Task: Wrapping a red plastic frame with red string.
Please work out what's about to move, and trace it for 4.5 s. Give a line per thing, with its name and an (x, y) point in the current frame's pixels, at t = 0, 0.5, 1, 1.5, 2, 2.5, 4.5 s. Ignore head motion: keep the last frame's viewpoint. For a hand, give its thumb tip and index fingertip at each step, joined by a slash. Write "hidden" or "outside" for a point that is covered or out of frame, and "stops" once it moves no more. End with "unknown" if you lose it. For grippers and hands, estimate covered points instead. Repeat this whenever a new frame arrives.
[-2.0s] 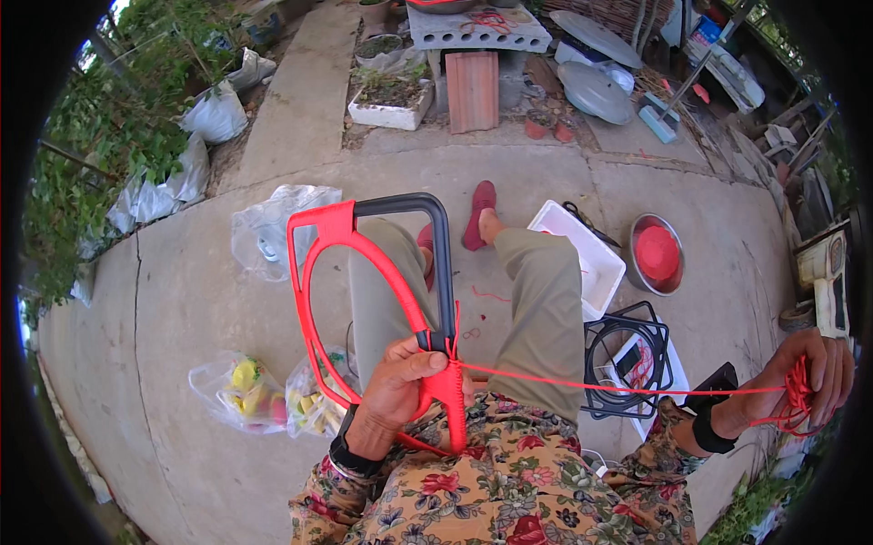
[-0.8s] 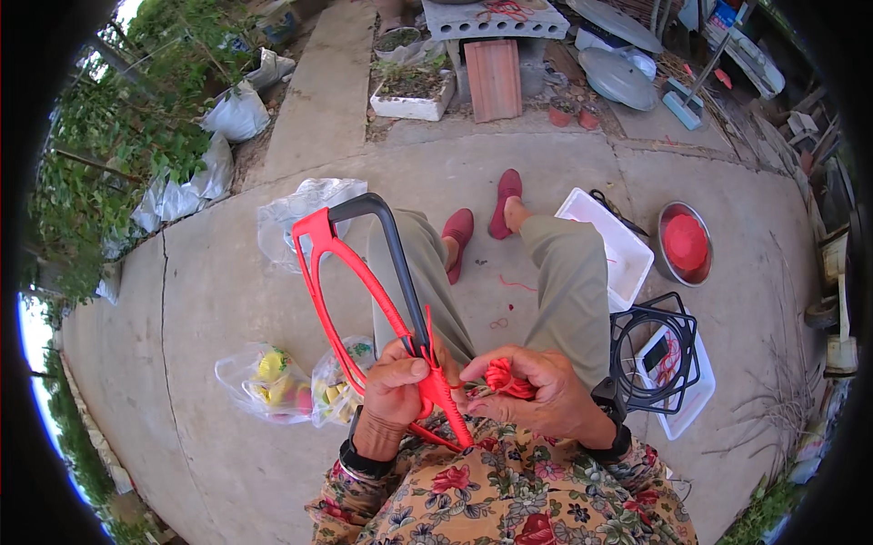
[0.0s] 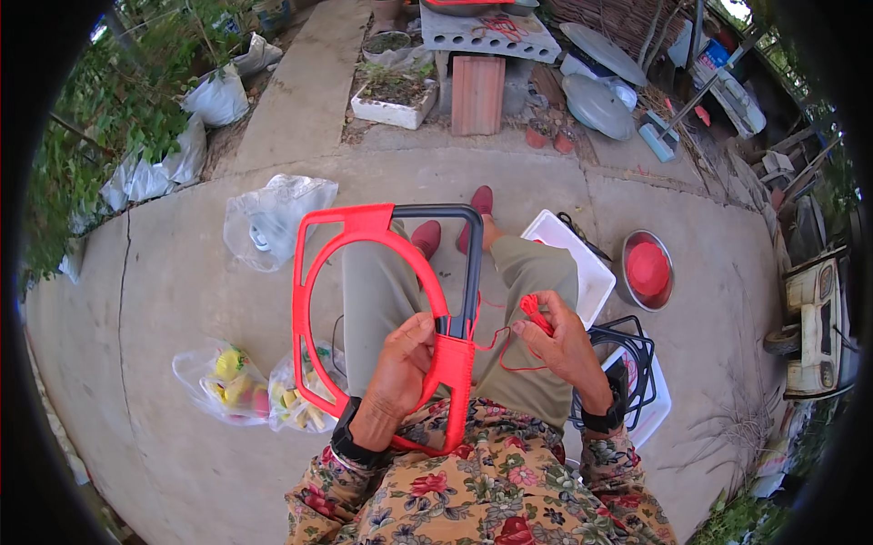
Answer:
black plastic frame partly wrapped in red string: (430, 281) (426, 262) stops
bundle of red string: (535, 313) (419, 323) (452, 325) (447, 317) (445, 314) (444, 319) (409, 315)
left hand: (431, 323)/(440, 318) (422, 329)/(419, 308) (415, 324)/(417, 317) (415, 322)/(418, 317) (425, 321)/(434, 314) (412, 322)/(416, 315) (411, 324)/(412, 316)
right hand: (519, 327)/(529, 317) (443, 325)/(434, 305) (486, 347)/(475, 301) (515, 352)/(505, 345) (492, 338)/(482, 331) (521, 327)/(516, 316) (559, 301)/(552, 292)

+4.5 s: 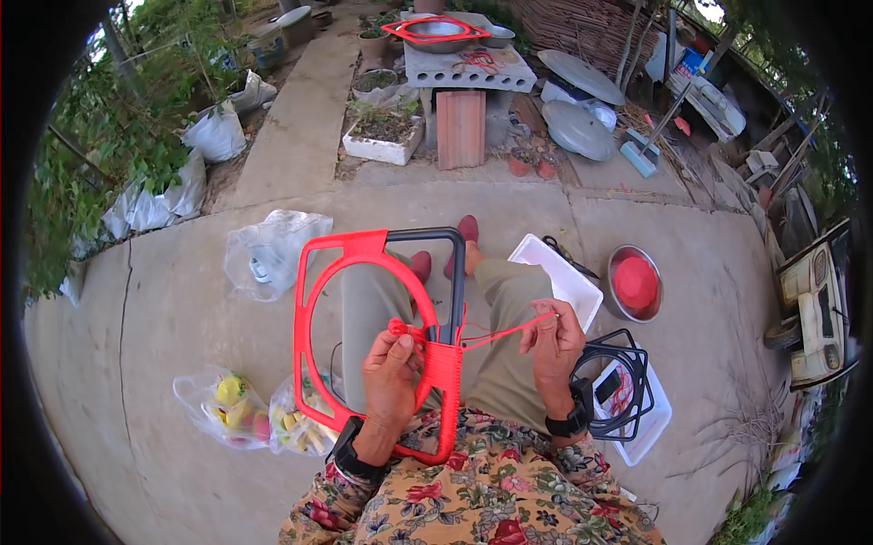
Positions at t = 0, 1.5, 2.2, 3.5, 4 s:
bundle of red string: (401, 330) hidden (561, 363) (504, 307) (514, 345)
left hand: (402, 338)/(404, 331) (372, 351)/(394, 329) (398, 326)/(405, 340) (454, 327)/(448, 323) (449, 335)/(444, 330)
right hand: (539, 311)/(533, 304) (397, 342)/(392, 318) (579, 293)/(557, 264) (486, 299)/(488, 289) (489, 344)/(491, 339)

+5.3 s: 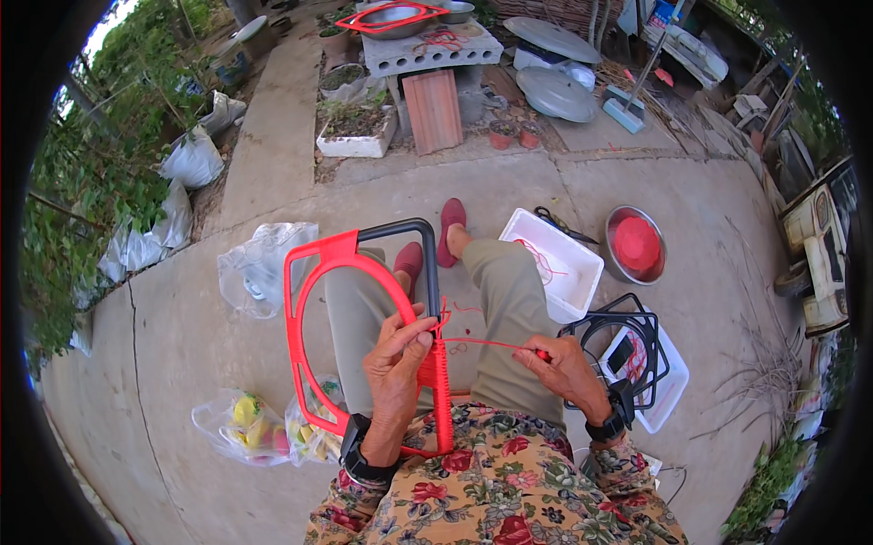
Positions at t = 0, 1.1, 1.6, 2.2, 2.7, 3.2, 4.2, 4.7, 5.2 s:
black plastic frame partly wrapped in red string: (391, 286) (394, 286) (395, 285) (397, 287) (392, 294) (401, 294) (413, 296) (405, 289) (385, 295)
bundle of red string: (542, 356) (589, 347) (599, 333) (506, 382) (507, 391) (507, 365) (492, 390) (517, 387) (583, 368)
left hand: (429, 337)/(431, 321) (418, 335)/(425, 316) (406, 336)/(413, 330) (417, 332)/(446, 337) (436, 356)/(443, 361) (415, 348)/(424, 347) (429, 357)/(424, 362) (421, 348)/(427, 347) (421, 349)/(438, 350)
right hand: (522, 357)/(530, 358) (574, 343)/(578, 352) (583, 329)/(586, 315) (485, 340)/(490, 355) (500, 344)/(516, 360) (477, 339)/(473, 339) (466, 363)/(465, 369) (509, 348)/(502, 344) (589, 335)/(569, 326)

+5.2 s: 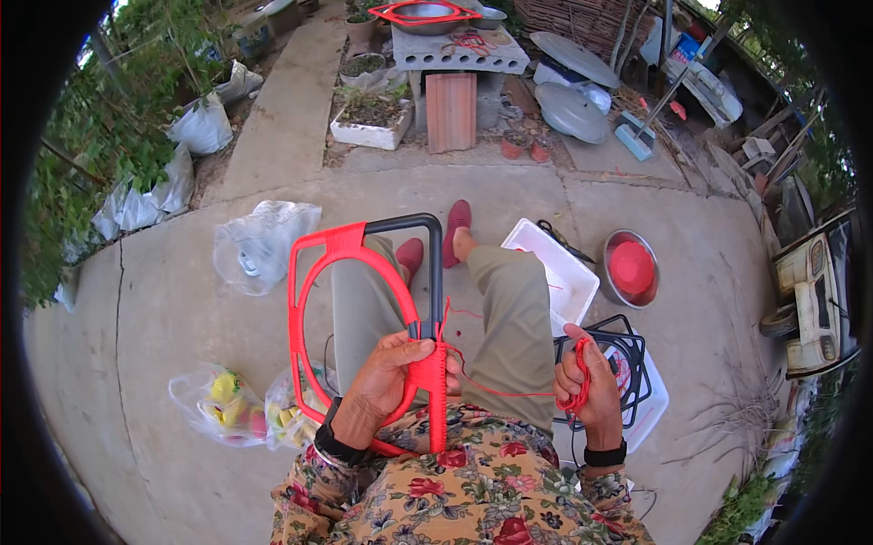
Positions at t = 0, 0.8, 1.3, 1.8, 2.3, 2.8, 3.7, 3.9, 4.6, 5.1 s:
black plastic frame partly wrapped in red string: (396, 283) (383, 280) (394, 282) (404, 275) stops
bundle of red string: (578, 377) (684, 305) (623, 278) (425, 314) (431, 318) (433, 317) (448, 336) (444, 337) (436, 306) (436, 303)
left hand: (427, 341)/(442, 344) (427, 314)/(433, 318) (435, 327)/(441, 322) (401, 323)/(412, 315) (405, 320)/(410, 318) (400, 318)/(409, 318) (409, 335)/(416, 325) (419, 335)/(425, 328) (420, 329)/(418, 315) (406, 316)/(411, 311)
right hand: (588, 346)/(569, 336) (678, 304)/(666, 297) (623, 280)/(623, 268) (437, 321)/(436, 302) (429, 326)/(428, 305) (513, 319)/(503, 316) (518, 308)/(517, 293) (457, 341)/(457, 320) (454, 312)/(456, 299) (430, 314)/(430, 296)

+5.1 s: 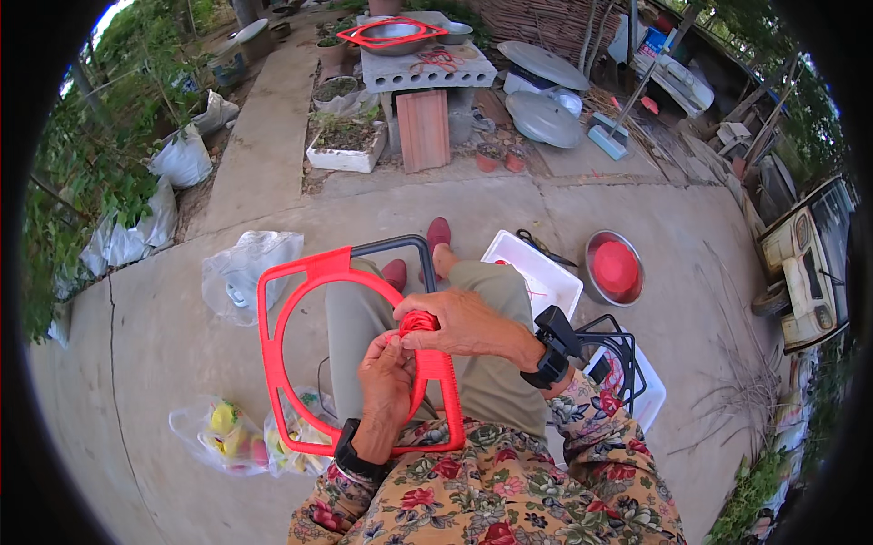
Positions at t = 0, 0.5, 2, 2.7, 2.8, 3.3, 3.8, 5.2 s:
bundle of red string: (417, 323) (398, 323) (513, 330) (491, 311) (475, 304) (496, 299) (506, 316) (514, 326)
left hand: (391, 338)/(396, 333) (393, 342)/(399, 340) (406, 334)/(404, 326) (420, 341)/(416, 329) (422, 339)/(418, 326) (414, 337)/(411, 328) (419, 338)/(418, 327) (447, 324)/(454, 327)
right hand: (412, 335)/(411, 317) (491, 325)/(480, 322) (524, 336)/(528, 323) (482, 301)/(469, 292) (460, 302)/(451, 286) (475, 293)/(470, 296) (488, 319)/(484, 316) (510, 328)/(503, 316)

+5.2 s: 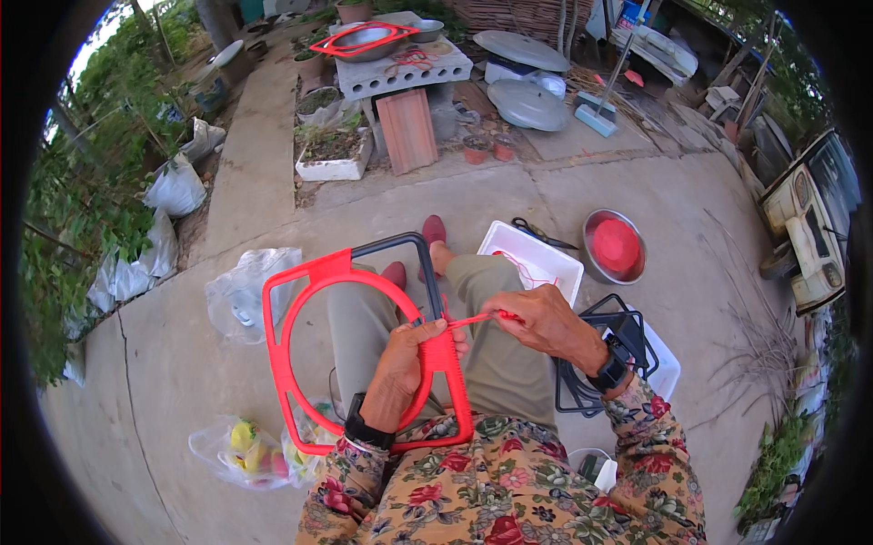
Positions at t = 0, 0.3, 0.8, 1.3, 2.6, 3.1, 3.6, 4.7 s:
bundle of red string: (506, 316) (513, 310) (592, 281) (531, 321) (491, 366) (488, 346) (518, 318) hidden
left hand: (440, 321)/(448, 323) (443, 321)/(447, 322) (437, 322)/(446, 320) (435, 319)/(446, 322) (438, 338)/(445, 332) (420, 342)/(412, 331) (419, 339)/(417, 340) (400, 338)/(398, 336)
right hand: (503, 319)/(494, 307) (510, 315)/(504, 299) (574, 288)/(592, 287) (510, 325)/(502, 313) (466, 353)/(473, 372) (467, 347)/(478, 365) (504, 325)/(506, 316) (403, 324)/(382, 311)

